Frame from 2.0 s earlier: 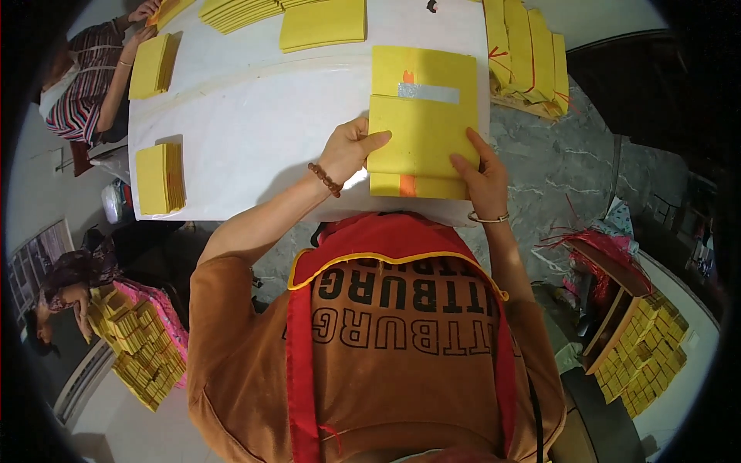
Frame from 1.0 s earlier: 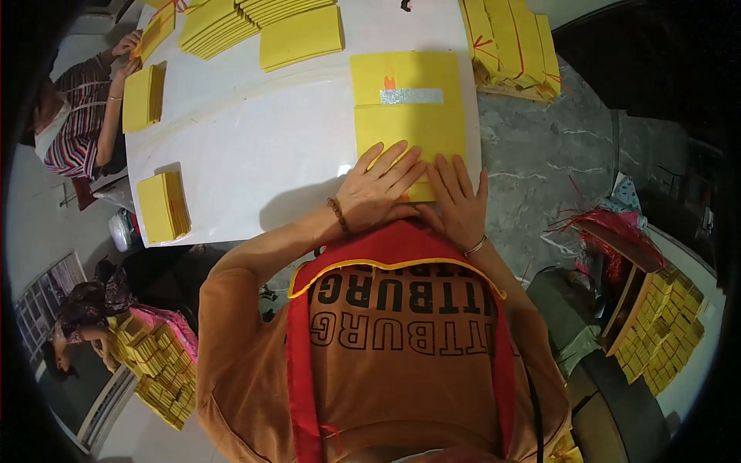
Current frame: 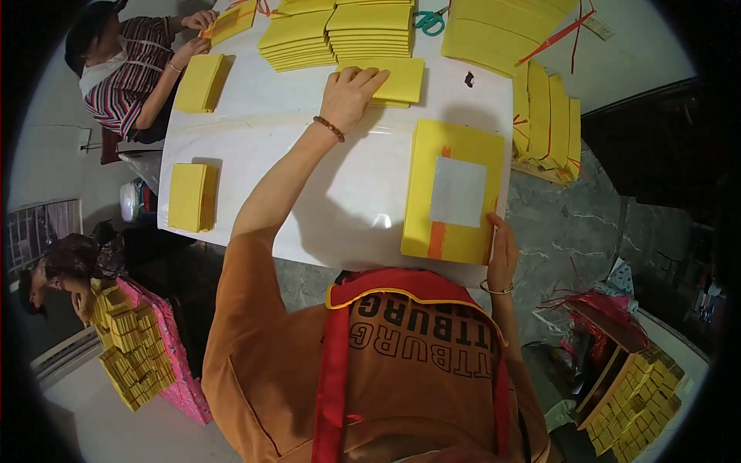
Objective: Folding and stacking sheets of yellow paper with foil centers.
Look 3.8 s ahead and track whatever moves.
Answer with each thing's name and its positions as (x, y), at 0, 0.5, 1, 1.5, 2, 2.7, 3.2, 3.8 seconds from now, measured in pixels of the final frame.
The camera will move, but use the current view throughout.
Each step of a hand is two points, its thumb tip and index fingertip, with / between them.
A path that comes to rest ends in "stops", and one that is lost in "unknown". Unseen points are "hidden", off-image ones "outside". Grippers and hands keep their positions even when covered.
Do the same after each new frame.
left hand: (366, 94)/(387, 73) (369, 95)/(386, 74) (371, 107)/(386, 80) (408, 156)/(424, 133) (424, 255)/(437, 230) (423, 231)/(425, 230) (425, 228)/(423, 231) (416, 232)/(437, 218)

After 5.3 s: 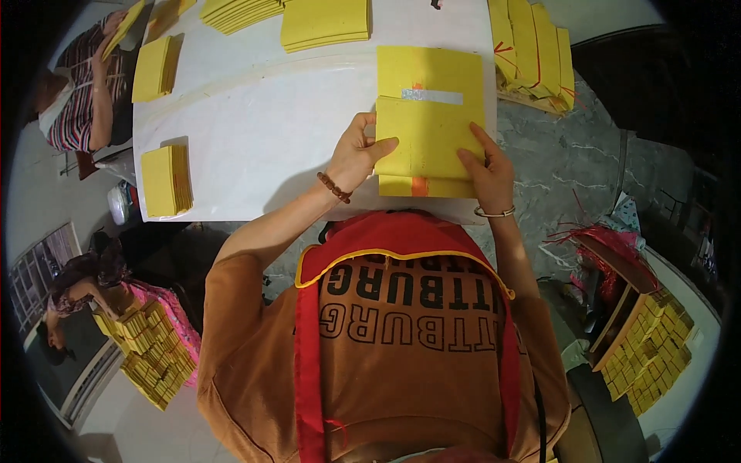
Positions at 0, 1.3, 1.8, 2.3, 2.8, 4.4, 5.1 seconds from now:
yellow foil-centered paper sheets: (430, 138) (433, 140) (367, 18) (326, 18) stops
left hand: (396, 138)/(386, 123) (428, 179)/(445, 142) (335, 43)/(364, 9) (322, 30)/(339, 11) (328, 43)/(348, 15) (410, 162)/(408, 160) (406, 153)/(405, 155)
right hand: (461, 152)/(471, 126) (458, 185)/(468, 153) (518, 157)/(503, 137) (502, 156)/(486, 143) (503, 156)/(488, 144) (488, 144)/(469, 140) (478, 155)/(469, 145)

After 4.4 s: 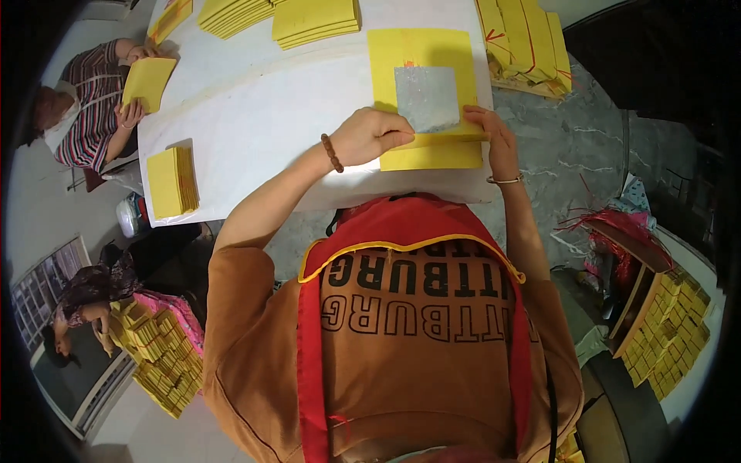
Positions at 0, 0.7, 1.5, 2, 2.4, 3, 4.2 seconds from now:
yellow foil-centered paper sheets: (426, 100) (424, 96) (431, 140) (429, 110) (427, 107) (426, 105) (376, 50)
left hand: (409, 138)/(408, 138) (404, 130)/(404, 134) (383, 165)/(393, 147) (388, 119)/(390, 119) (390, 109)/(389, 118) (434, 167)/(453, 126) (381, 67)/(406, 37)
right hand: (485, 116)/(466, 116) (476, 129)/(467, 121) (469, 172)/(464, 159) (465, 124)/(469, 107) (460, 118)/(466, 101) (459, 116)/(466, 100) (457, 153)/(498, 99)

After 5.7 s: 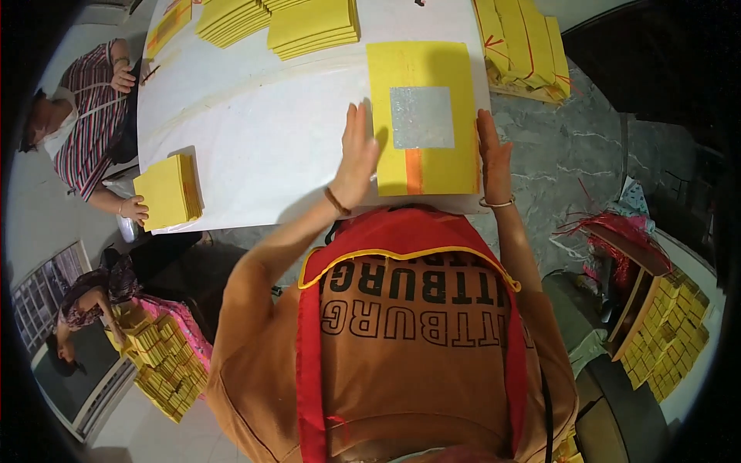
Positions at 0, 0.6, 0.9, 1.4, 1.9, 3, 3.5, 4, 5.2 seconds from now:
yellow foil-centered paper sheets: (421, 117) (421, 117) (421, 117) (421, 117) (421, 117) (412, 118) (409, 118) (407, 118) (407, 133)
left hand: (377, 142)/(361, 105) (400, 161)/(385, 121) (411, 160)/(394, 120) (421, 187)/(428, 135) (410, 192)/(418, 141) (401, 163)/(399, 160) (396, 161)/(398, 160) (395, 188)/(403, 152) (383, 140)/(383, 135)

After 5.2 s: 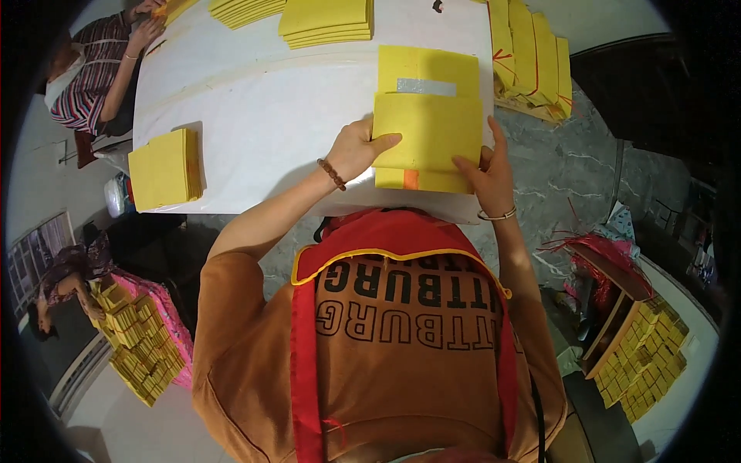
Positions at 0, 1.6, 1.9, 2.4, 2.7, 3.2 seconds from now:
yellow foil-centered paper sheets: (427, 132) (420, 133) (419, 134) (347, 6) (321, 12) (326, 16)
left hand: (398, 137)/(397, 132) (418, 198)/(434, 153) (419, 178)/(441, 146) (327, 15)/outside (318, 25)/(332, 5) (324, 41)/(337, 11)
right hand: (463, 154)/(469, 132) (429, 189)/(443, 156) (437, 191)/(447, 157) (482, 157)/(474, 142) (474, 156)/(472, 145) (470, 156)/(471, 143)

